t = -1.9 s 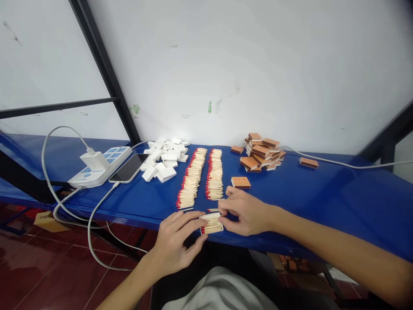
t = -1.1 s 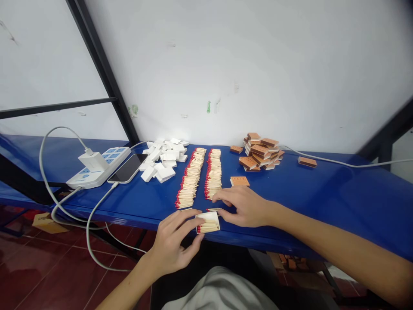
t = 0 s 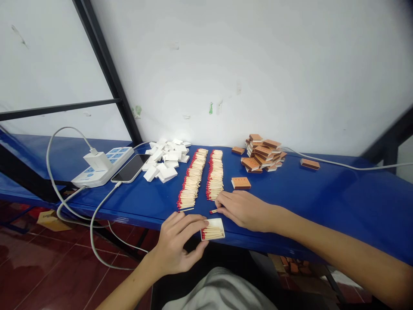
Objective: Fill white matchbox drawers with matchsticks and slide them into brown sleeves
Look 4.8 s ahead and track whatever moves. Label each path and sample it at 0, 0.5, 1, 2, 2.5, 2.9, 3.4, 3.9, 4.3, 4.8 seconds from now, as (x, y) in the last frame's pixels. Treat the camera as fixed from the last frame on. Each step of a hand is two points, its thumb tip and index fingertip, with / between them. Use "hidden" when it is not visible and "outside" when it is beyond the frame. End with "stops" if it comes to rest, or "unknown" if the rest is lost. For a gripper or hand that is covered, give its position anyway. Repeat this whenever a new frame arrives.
right hand: (218, 210)/(223, 212) (214, 220)/(217, 222) (223, 212)/(222, 209) (217, 220)/(216, 222) (211, 219)/(216, 220) (216, 217)/(218, 218) (217, 231)/(213, 221) (215, 233)/(207, 222) (216, 235)/(207, 225) (215, 234)/(214, 226)

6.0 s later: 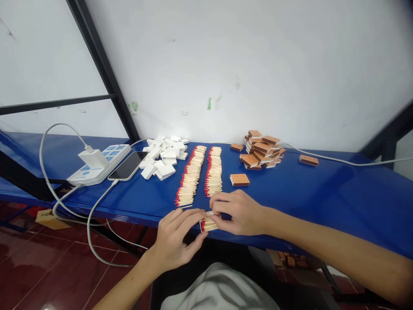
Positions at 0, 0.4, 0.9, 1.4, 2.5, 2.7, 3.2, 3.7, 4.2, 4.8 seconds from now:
right hand: (213, 215)/(220, 220) (218, 199)/(222, 203) (217, 201)/(217, 204) (220, 198)/(218, 198) (223, 201)/(219, 201) (221, 202)/(220, 204) (221, 201)/(221, 204) (221, 203)/(221, 206) (228, 205)/(225, 206) (228, 205)/(225, 206)

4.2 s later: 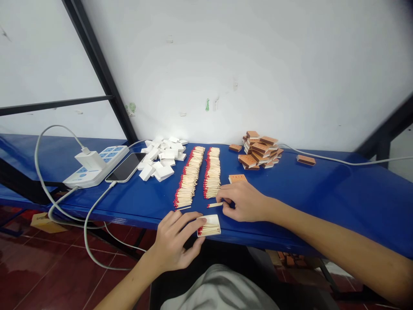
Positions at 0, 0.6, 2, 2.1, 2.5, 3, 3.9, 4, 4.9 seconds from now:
right hand: (226, 206)/(223, 207) (226, 206)/(223, 207) (221, 196)/(219, 198) (221, 196)/(219, 198) (221, 196)/(220, 198) (220, 198)/(221, 201) (228, 201)/(228, 203) (227, 201)/(227, 203) (220, 201)/(222, 205)

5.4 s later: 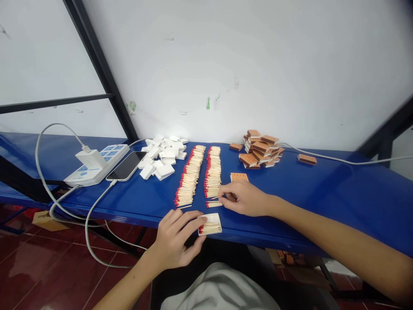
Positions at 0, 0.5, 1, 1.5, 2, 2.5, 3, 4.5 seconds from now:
right hand: (223, 200)/(225, 205) (229, 204)/(219, 204) (226, 203)/(220, 205) (221, 207)/(218, 207) (221, 205)/(217, 207) (222, 201)/(217, 205) (221, 202)/(211, 203) (218, 199)/(214, 203)

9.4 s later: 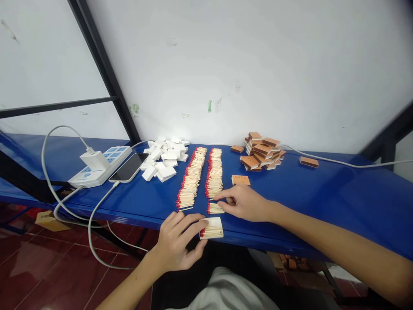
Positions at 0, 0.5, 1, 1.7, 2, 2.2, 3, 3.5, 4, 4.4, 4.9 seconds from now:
left hand: (202, 235)/(208, 225) (202, 235)/(208, 225) (202, 235)/(208, 225) (198, 235)/(203, 218) (200, 234)/(205, 221) (200, 233)/(206, 222) (201, 234)/(207, 223) (201, 233)/(206, 222) (201, 234)/(207, 223) (200, 234)/(206, 221) (200, 233)/(205, 217)
right hand: (220, 203)/(214, 204) (221, 202)/(220, 207) (222, 206)/(217, 207) (217, 214)/(213, 205) (217, 210)/(214, 207) (216, 208)/(214, 208) stops

